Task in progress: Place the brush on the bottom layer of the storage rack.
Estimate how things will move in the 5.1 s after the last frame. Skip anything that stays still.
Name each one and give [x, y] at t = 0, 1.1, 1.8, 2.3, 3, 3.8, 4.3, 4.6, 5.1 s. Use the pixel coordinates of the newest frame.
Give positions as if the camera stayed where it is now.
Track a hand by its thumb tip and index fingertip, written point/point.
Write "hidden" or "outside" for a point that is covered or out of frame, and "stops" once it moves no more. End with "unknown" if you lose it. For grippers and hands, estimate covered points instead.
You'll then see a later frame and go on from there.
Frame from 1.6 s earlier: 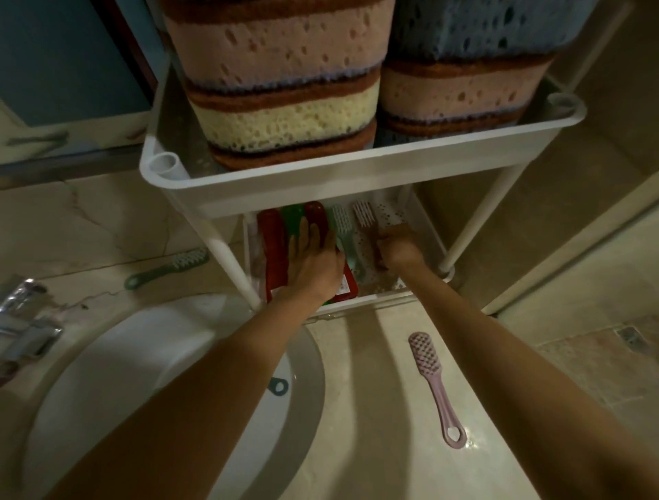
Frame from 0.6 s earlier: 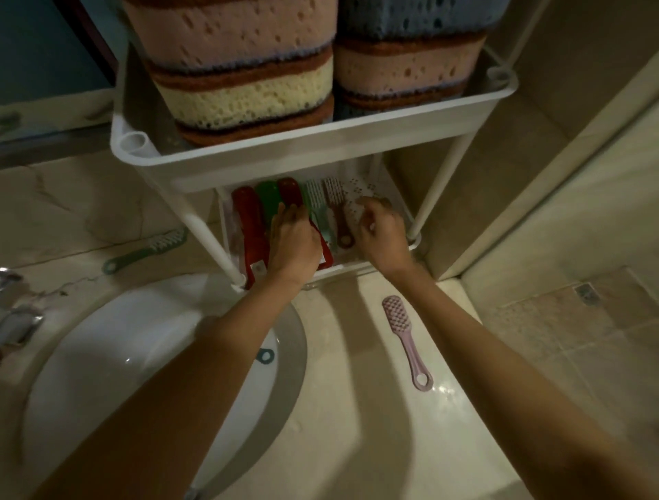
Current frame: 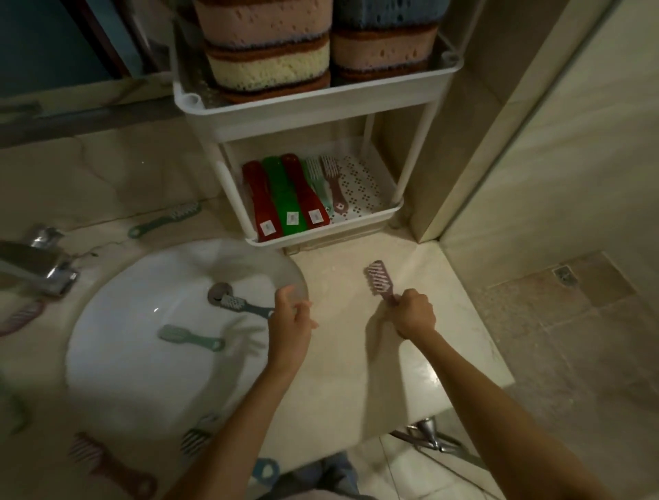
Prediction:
pink scrub brush: [389, 294] [124, 473] [268, 290] [308, 196] [312, 194] [366, 174] [362, 173] stops
dark blue scrub brush: [229, 456] [226, 438] [337, 275] [358, 184] [349, 179] stops
left hand: [303, 302]/[299, 286] [88, 442]/[108, 435] [279, 267]/[277, 263] [308, 169]/[313, 177] [311, 166]/[313, 174] [333, 177]/[336, 183] [343, 203]/[348, 206] [341, 205]/[346, 211] [335, 206]/[354, 200]
right hand: [388, 296]/[400, 306] [216, 454]/[219, 425] [331, 283]/[337, 276] [348, 176]/[357, 178] [348, 163]/[349, 160] [360, 172]/[365, 167] [359, 186]/[360, 181] [359, 187]/[359, 181] [359, 179]/[376, 163]

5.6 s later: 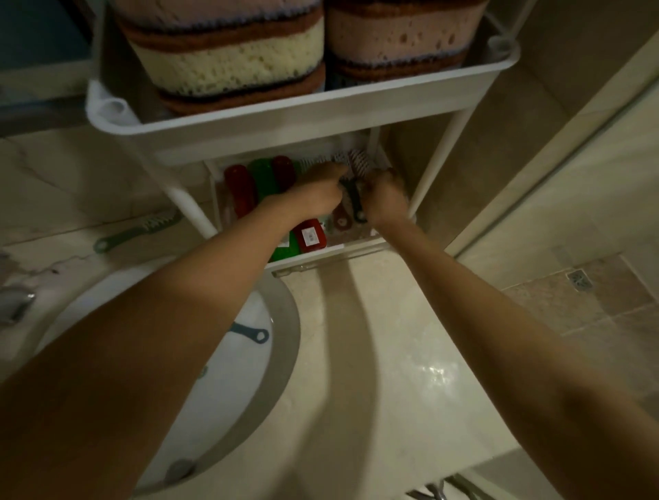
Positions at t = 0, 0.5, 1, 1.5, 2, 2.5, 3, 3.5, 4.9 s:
pink scrub brush: outside outside outside outside outside outside [158, 392] [343, 247] [322, 201]
dark blue scrub brush: hidden outside outside outside outside outside [150, 406] [320, 302] [283, 233]
left hand: [339, 180]/[354, 171] [154, 409]/[171, 385] outside outside outside outside [177, 421]/[162, 435] [353, 263]/[345, 261] [284, 185]/[293, 209]
right hand: [365, 180]/[368, 183] [214, 369]/[203, 360] outside outside outside outside [185, 386]/[165, 399] [361, 296]/[375, 276] [338, 216]/[333, 204]

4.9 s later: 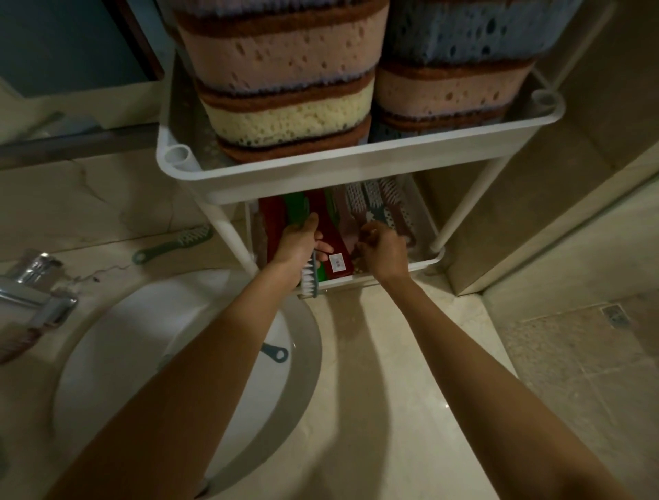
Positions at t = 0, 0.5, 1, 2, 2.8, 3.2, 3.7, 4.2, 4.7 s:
pink scrub brush: [350, 227] [345, 214] stops
dark blue scrub brush: [311, 258] [326, 239] [351, 234] [362, 217] stops
dark blue scrub brush: [269, 350] [269, 350] [269, 350] [269, 350] [269, 350] [261, 344] [260, 342] [245, 353] [319, 348]
green scrub brush: [189, 373] [189, 373] [189, 373] [189, 373] [189, 373] [189, 373] [187, 371] [178, 345] [293, 328]
left hand: [316, 212]/[322, 236] [328, 214]/[332, 227] [348, 199]/[363, 204] [341, 249]/[353, 222] [243, 327]/[253, 315] [189, 391]/[191, 395] [199, 373]/[162, 383] [184, 367]/[184, 353] [295, 356]/[289, 343]
right hand: [365, 243]/[361, 231] [369, 237]/[363, 231] [363, 242]/[363, 257] [378, 228]/[377, 220] [304, 340]/[295, 336] [269, 363]/[273, 349] [266, 347]/[267, 339] [245, 345]/[239, 347] [333, 332]/[325, 346]

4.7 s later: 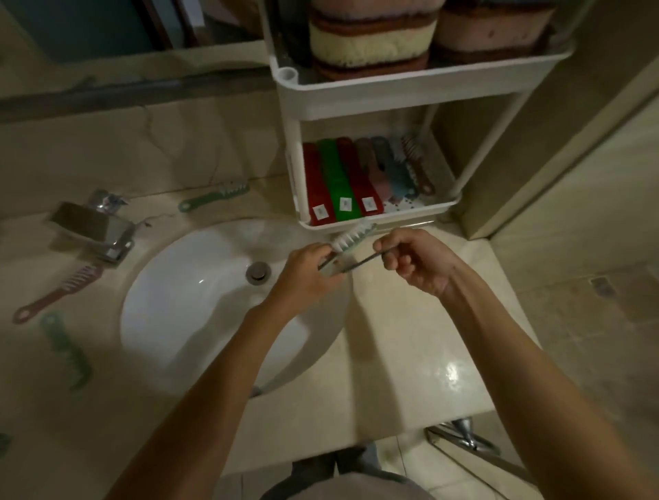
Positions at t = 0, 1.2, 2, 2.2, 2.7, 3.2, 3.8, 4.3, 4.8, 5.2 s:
dark blue scrub brush: [366, 260] [409, 161] [403, 167] [405, 166] stops
green scrub brush: [342, 247] [375, 166] [373, 181] [376, 181] [381, 197] [425, 156] [423, 158] [425, 160] [423, 160] [422, 155]
left hand: [344, 269]/[339, 259] [382, 166]/[394, 177] [380, 171]/[395, 189] [385, 169]/[396, 195] [399, 181]/[394, 199] [395, 188]/[395, 173] [412, 197]/[414, 176] [404, 203]/[412, 176] [402, 204]/[411, 179] [391, 186]/[399, 164]
right hand: [380, 242]/[378, 247] [415, 176]/[418, 168] [414, 179]/[415, 176] [420, 174]/[421, 167] [402, 197]/[397, 173] [422, 171]/[436, 142] [423, 172]/[436, 160] [421, 182]/[421, 185] [412, 185]/[419, 172] [422, 186]/[424, 177]

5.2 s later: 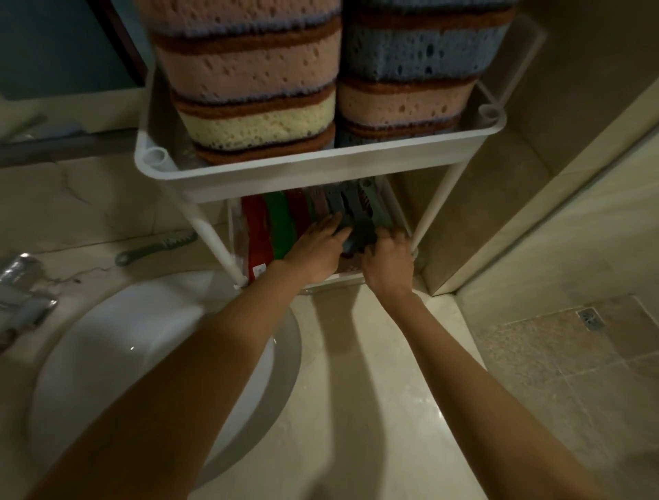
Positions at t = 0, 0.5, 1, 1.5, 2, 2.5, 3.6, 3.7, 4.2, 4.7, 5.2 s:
green scrub brush: hidden outside outside outside outside [99, 391] [273, 235] [271, 235] [264, 238] [328, 245] [352, 218]
green scrub brush: hidden outside outside outside outside [97, 416] [321, 224] [314, 223] [291, 216] [291, 216] [313, 220]
left hand: [340, 243]/[350, 217] [123, 428]/[132, 411] outside outside outside [175, 376]/[159, 393] [280, 247]/[291, 260] [278, 245]/[288, 256] [272, 243]/[281, 253] [329, 235]/[339, 253] [329, 224]/[326, 234]
right hand: [372, 245]/[377, 232] [175, 386]/[161, 379] outside outside [14, 411]/[19, 401] [235, 314]/[226, 281] [340, 220]/[341, 215] [336, 215]/[336, 212] [334, 215]/[333, 211] [331, 221]/[328, 227] [354, 196]/[355, 200]

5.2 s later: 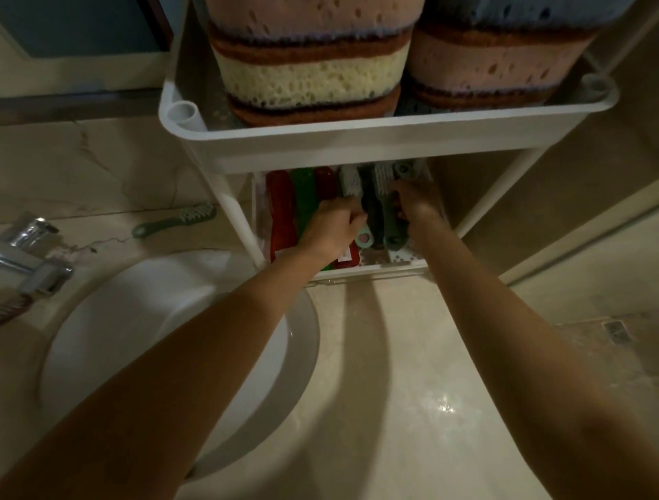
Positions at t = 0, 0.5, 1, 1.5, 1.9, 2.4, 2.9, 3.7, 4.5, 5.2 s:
green scrub brush: [389, 206] [378, 204] stops
green scrub brush: [174, 221] [174, 221] [174, 221] [174, 221] [174, 221] [174, 221] [175, 221] [146, 327] [128, 343] [297, 332]
pink scrub brush: [10, 309] [10, 309] [10, 309] [10, 309] [10, 309] [10, 309] [10, 309] [10, 309] [10, 355] [270, 330]
left hand: [362, 210]/[358, 221] [371, 241]/[361, 209] [363, 236]/[358, 211] [381, 239]/[361, 201] [379, 236]/[367, 208] [180, 311]/[185, 300] [147, 263]/[148, 257] outside outside [275, 355]/[261, 363]
right hand: [392, 182]/[392, 186] [387, 188]/[380, 194] [381, 208]/[378, 199] [388, 203]/[378, 200] [396, 208]/[386, 202] [239, 313]/[224, 312] [182, 221]/[178, 210] [141, 345]/[156, 340] [121, 350]/[128, 338] [311, 358]/[323, 317]

